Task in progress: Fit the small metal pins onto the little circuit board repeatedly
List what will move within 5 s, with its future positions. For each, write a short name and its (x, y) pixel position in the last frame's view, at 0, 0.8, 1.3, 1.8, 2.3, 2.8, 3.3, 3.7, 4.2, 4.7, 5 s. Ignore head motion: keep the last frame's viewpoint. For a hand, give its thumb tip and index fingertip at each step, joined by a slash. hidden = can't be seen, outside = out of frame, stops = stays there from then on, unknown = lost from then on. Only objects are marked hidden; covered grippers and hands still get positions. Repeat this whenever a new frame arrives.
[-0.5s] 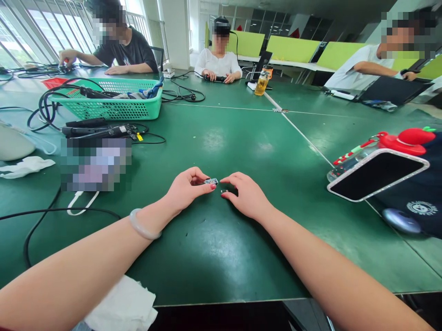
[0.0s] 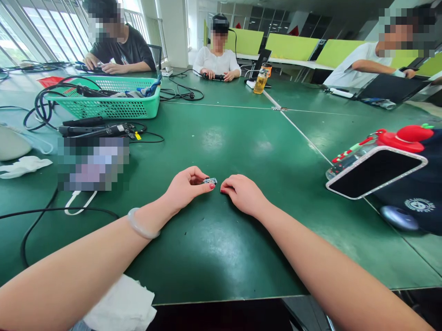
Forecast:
small blue circuit board: (211, 181) (211, 184) (211, 184) (214, 190) (213, 186) (211, 188) hidden hidden hidden (207, 179) (207, 179)
small metal pin: (224, 190) (225, 190) (226, 188) (216, 190) hidden hidden hidden hidden hidden (204, 195) (204, 195)
left hand: (216, 187)/(206, 181) (217, 190)/(206, 184) (217, 191)/(206, 185) (219, 198)/(209, 190) (217, 193)/(208, 187) (214, 187)/(215, 184) (148, 163)/(153, 162) (151, 165)/(150, 163) (163, 160)/(167, 160) (212, 179)/(215, 177) (208, 178)/(211, 173)
right hand: (223, 189)/(222, 194) (230, 189)/(229, 190) (233, 185)/(232, 190) (221, 187)/(220, 192) (220, 188)/(218, 184) (210, 194)/(216, 193) (229, 181)/(226, 183) (232, 180)/(227, 183) (226, 184)/(222, 184) (211, 199)/(211, 189) (206, 200)/(207, 188)

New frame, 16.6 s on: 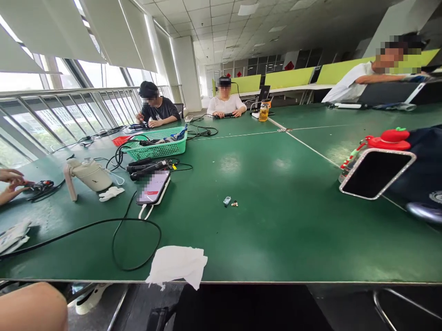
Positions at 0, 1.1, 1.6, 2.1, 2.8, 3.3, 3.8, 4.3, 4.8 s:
small blue circuit board: (227, 200) (227, 200) (227, 200) (227, 200) (228, 200) (232, 198) (232, 196) (222, 189) (228, 191)
small black pin header: (233, 204) (233, 204) (233, 204) hidden hidden hidden hidden (233, 207) (231, 192)

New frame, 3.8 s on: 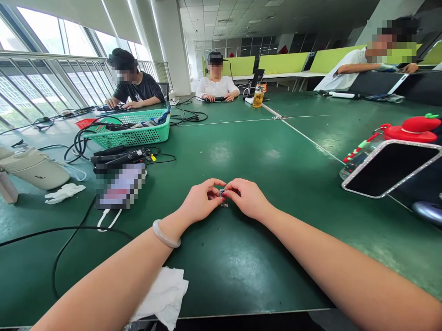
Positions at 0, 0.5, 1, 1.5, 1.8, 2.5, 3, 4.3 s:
small blue circuit board: (221, 191) (210, 184) (217, 186) (220, 187) (219, 186) (218, 187) (219, 186) (221, 189)
small black pin header: hidden (222, 205) (221, 188) hidden hidden hidden hidden hidden
left hand: (224, 198)/(225, 188) (214, 190)/(215, 183) (220, 190)/(217, 183) (224, 194)/(214, 188) (224, 193)/(215, 187) (223, 192)/(216, 187) (224, 193)/(217, 187) (224, 197)/(218, 189)
right hand: (224, 192)/(224, 196) (216, 209)/(218, 208) (223, 193)/(222, 196) (226, 189)/(227, 192) (226, 187)/(222, 188) (224, 205)/(227, 208) (228, 204)/(228, 207) (230, 201)/(231, 205)

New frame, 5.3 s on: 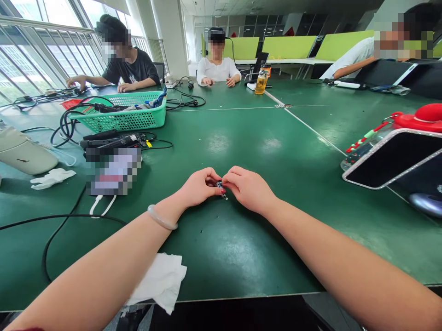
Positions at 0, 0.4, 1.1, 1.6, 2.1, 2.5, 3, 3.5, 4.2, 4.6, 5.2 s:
small metal pin: (226, 198) (226, 198) (224, 197) (225, 195) (228, 191) (230, 188) (224, 196) (229, 199) stops
small metal pin: hidden hidden hidden hidden hidden hidden hidden (232, 191) (231, 184) (223, 184) hidden
left hand: (225, 193)/(218, 183) (226, 191)/(219, 181) (223, 186)/(218, 178) (223, 184)/(217, 177) (222, 184)/(217, 177) (222, 185)/(217, 177) (223, 185)/(217, 177) (223, 185)/(217, 178) (225, 187)/(218, 179) (226, 193)/(217, 184) (226, 190)/(219, 181)
right hand: (227, 182)/(224, 187) (230, 183)/(226, 186) (225, 192)/(226, 195) (230, 190)/(227, 192) (231, 188)/(232, 192) (234, 187)/(233, 190) (232, 189)/(229, 193) (236, 188)/(236, 193) (237, 183)/(234, 187) (229, 183)/(226, 186) (230, 199)/(233, 198)

